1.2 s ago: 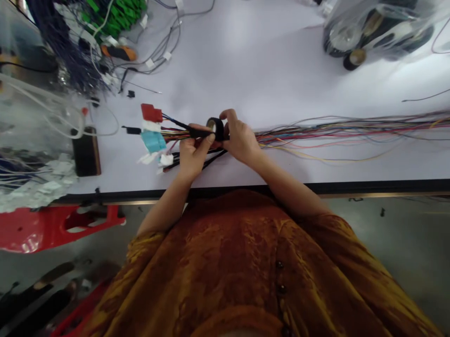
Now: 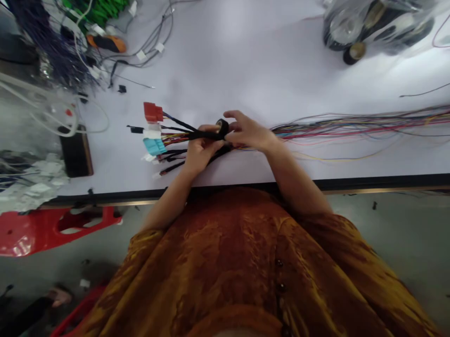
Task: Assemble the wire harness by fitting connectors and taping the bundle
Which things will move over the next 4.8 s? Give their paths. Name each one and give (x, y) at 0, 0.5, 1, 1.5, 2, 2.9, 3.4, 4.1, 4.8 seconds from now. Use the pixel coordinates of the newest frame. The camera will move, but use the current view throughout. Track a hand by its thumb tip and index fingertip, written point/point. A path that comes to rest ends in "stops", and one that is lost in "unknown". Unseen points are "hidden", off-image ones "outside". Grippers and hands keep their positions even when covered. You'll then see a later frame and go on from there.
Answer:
multicolored wire harness with connectors: (278, 132) (271, 135) (270, 139) (269, 139) (285, 135) (278, 146) (280, 144) (270, 138) (275, 133)
black cloth tape roll: (222, 127) (235, 141) (223, 151) (223, 134) (240, 134) (228, 133) (233, 137) (230, 126) (230, 126)
left hand: (226, 141)/(218, 134) (224, 131)/(217, 132) (228, 136)/(221, 138) (226, 139)/(220, 141) (219, 132)/(216, 141) (223, 143)/(220, 139) (226, 143)/(224, 139) (219, 137)/(215, 140) (218, 135)/(214, 138)
right hand: (221, 135)/(221, 118) (234, 145)/(232, 132) (228, 154)/(228, 145) (225, 144)/(221, 130) (238, 143)/(239, 138) (233, 150)/(231, 142) (230, 150)/(234, 148) (365, 125)/(365, 131) (321, 123)/(311, 123)

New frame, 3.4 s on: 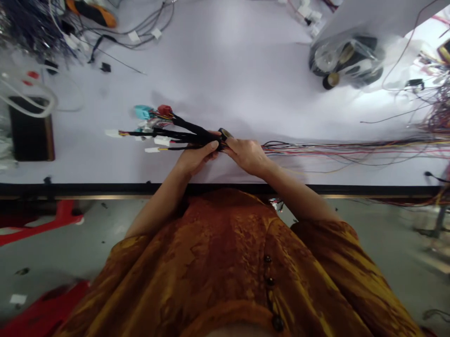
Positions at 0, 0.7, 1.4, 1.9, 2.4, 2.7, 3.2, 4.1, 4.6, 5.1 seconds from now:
multicolored wire harness with connectors: (269, 148) (259, 142) (264, 138) (261, 140) (263, 136) (261, 136) (262, 138) (266, 152) (279, 136) (272, 145)
black cloth tape roll: (225, 137) (223, 125) (223, 125) (223, 125) (223, 125) (224, 121) (223, 150) (224, 130) (228, 119) (221, 149)
left hand: (219, 142)/(217, 137) (211, 135)/(208, 137) (211, 133)/(207, 135) (209, 132)/(207, 135) (209, 128)/(208, 134) (211, 129)/(210, 134) (214, 128)/(212, 133) (224, 139)/(216, 140) (214, 130)/(211, 144) (223, 133)/(218, 140)
right hand: (222, 149)/(225, 148) (335, 141)/(334, 146) (303, 134)/(295, 133) (288, 140)/(287, 141) (286, 131)/(284, 131) (224, 119)/(224, 119) (222, 148)/(220, 137) (231, 139)/(226, 138) (221, 120)/(225, 124) (222, 154)/(225, 142)

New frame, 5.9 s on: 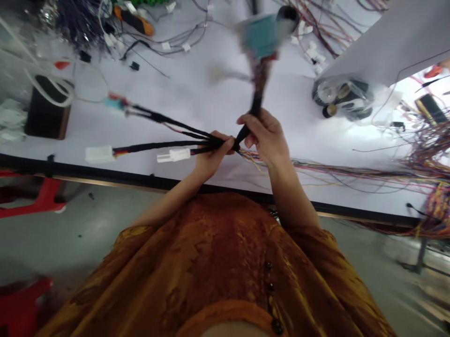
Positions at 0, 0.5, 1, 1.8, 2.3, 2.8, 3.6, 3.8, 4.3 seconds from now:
multicolored wire harness with connectors: (260, 160) (270, 158) (256, 151) (269, 155) (268, 150) (265, 147) (264, 154) (263, 158) (265, 163)
black cloth tape roll: (230, 145) (232, 138) (223, 133) (226, 156) (239, 155) (237, 133) (226, 138) (224, 140) (219, 142)
left hand: (237, 139)/(230, 142) (240, 148)/(240, 151) (229, 151)/(227, 151) (230, 137)/(219, 143) (220, 131)/(219, 133) (222, 128)/(217, 137) (227, 137)/(216, 145) (225, 137)/(218, 148) (223, 149)/(219, 149)
right hand: (244, 115)/(242, 121) (262, 125)/(261, 145) (217, 122)/(218, 131) (225, 166)/(223, 150) (253, 144)/(244, 143) (236, 139)/(230, 139) (235, 138)/(231, 133) (232, 148)/(228, 143) (232, 151)/(230, 142)

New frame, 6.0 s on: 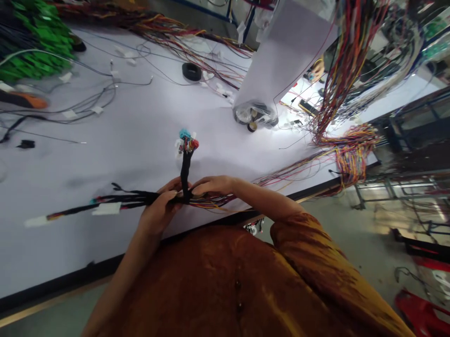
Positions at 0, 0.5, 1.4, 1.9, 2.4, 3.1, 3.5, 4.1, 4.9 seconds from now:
multicolored wire harness with connectors: (221, 198) (218, 191) (216, 201) (223, 191) (229, 184) (233, 189) (221, 193) (220, 186) (218, 179)
black cloth tape roll: (176, 198) (191, 205) (187, 186) (190, 210) (176, 186) (190, 181) (196, 189) (208, 170) (220, 151)
left hand: (178, 192)/(185, 182) (171, 191)/(170, 186) (173, 193)/(170, 193) (165, 185)/(164, 190) (185, 201)/(181, 199) (195, 196)/(186, 191) (193, 192)/(188, 191) (188, 188)/(182, 186) (188, 194)/(184, 196)
right hand: (188, 194)/(188, 198) (190, 219)/(184, 202) (185, 197)/(180, 189) (192, 217)/(186, 203) (186, 189)/(185, 167) (195, 197)/(187, 185) (199, 192)/(198, 189) (193, 175)/(201, 164) (227, 176)/(224, 177)

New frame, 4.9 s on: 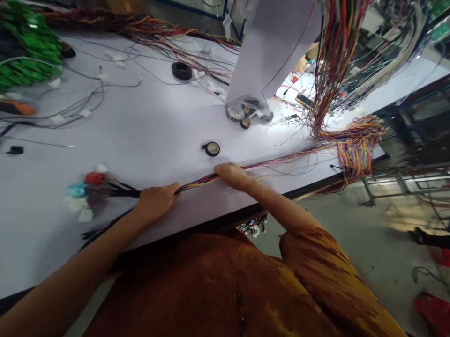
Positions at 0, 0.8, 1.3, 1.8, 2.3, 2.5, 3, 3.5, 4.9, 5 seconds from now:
multicolored wire harness with connectors: (210, 177) (241, 163) (241, 163) (241, 163) (217, 171) (214, 168) (217, 173) (219, 174) (231, 184) (228, 183)
glossy black electrical tape roll: (245, 123) (234, 134) (216, 161) (215, 180) (199, 196) (195, 196) (194, 195) (178, 188) (187, 187) (188, 189)
left hand: (180, 194)/(176, 195) (198, 170)/(195, 168) (208, 160)/(209, 161) (206, 174)/(200, 179) (176, 195)/(177, 190) (180, 194)/(182, 192) (187, 196)/(188, 200) (186, 195)/(186, 201) (190, 198)/(185, 213) (189, 196)/(185, 211)
right hand: (221, 175)/(218, 176) (231, 142)/(235, 142) (213, 171)/(214, 171) (212, 191)/(215, 192) (204, 203)/(202, 210) (197, 203)/(195, 210) (192, 201)/(192, 206) (202, 205)/(200, 203) (191, 208)/(183, 194) (191, 203)/(185, 185)

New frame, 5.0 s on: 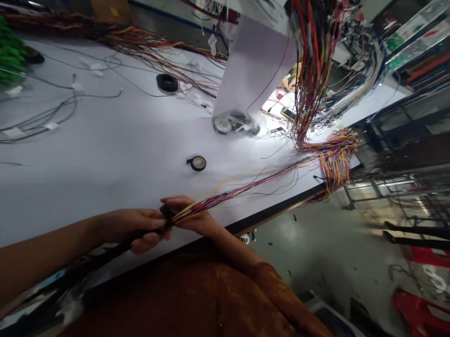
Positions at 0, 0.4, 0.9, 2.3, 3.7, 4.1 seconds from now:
multicolored wire harness with connectors: (213, 200) (205, 191) (209, 189) (220, 194) (232, 194) (234, 188)
glossy black electrical tape roll: (167, 213) (169, 216) (160, 202) (184, 204) (196, 201) (210, 194)
left hand: (168, 219)/(163, 237) (167, 211)/(163, 224) (163, 218)/(163, 221) (186, 224)/(187, 233) (206, 212)/(202, 227) (200, 210)/(200, 206)
right hand: (170, 229)/(164, 207) (171, 224)/(171, 225) (171, 222)/(167, 211) (191, 216)/(191, 200) (202, 211)/(199, 206) (215, 210)/(212, 200)

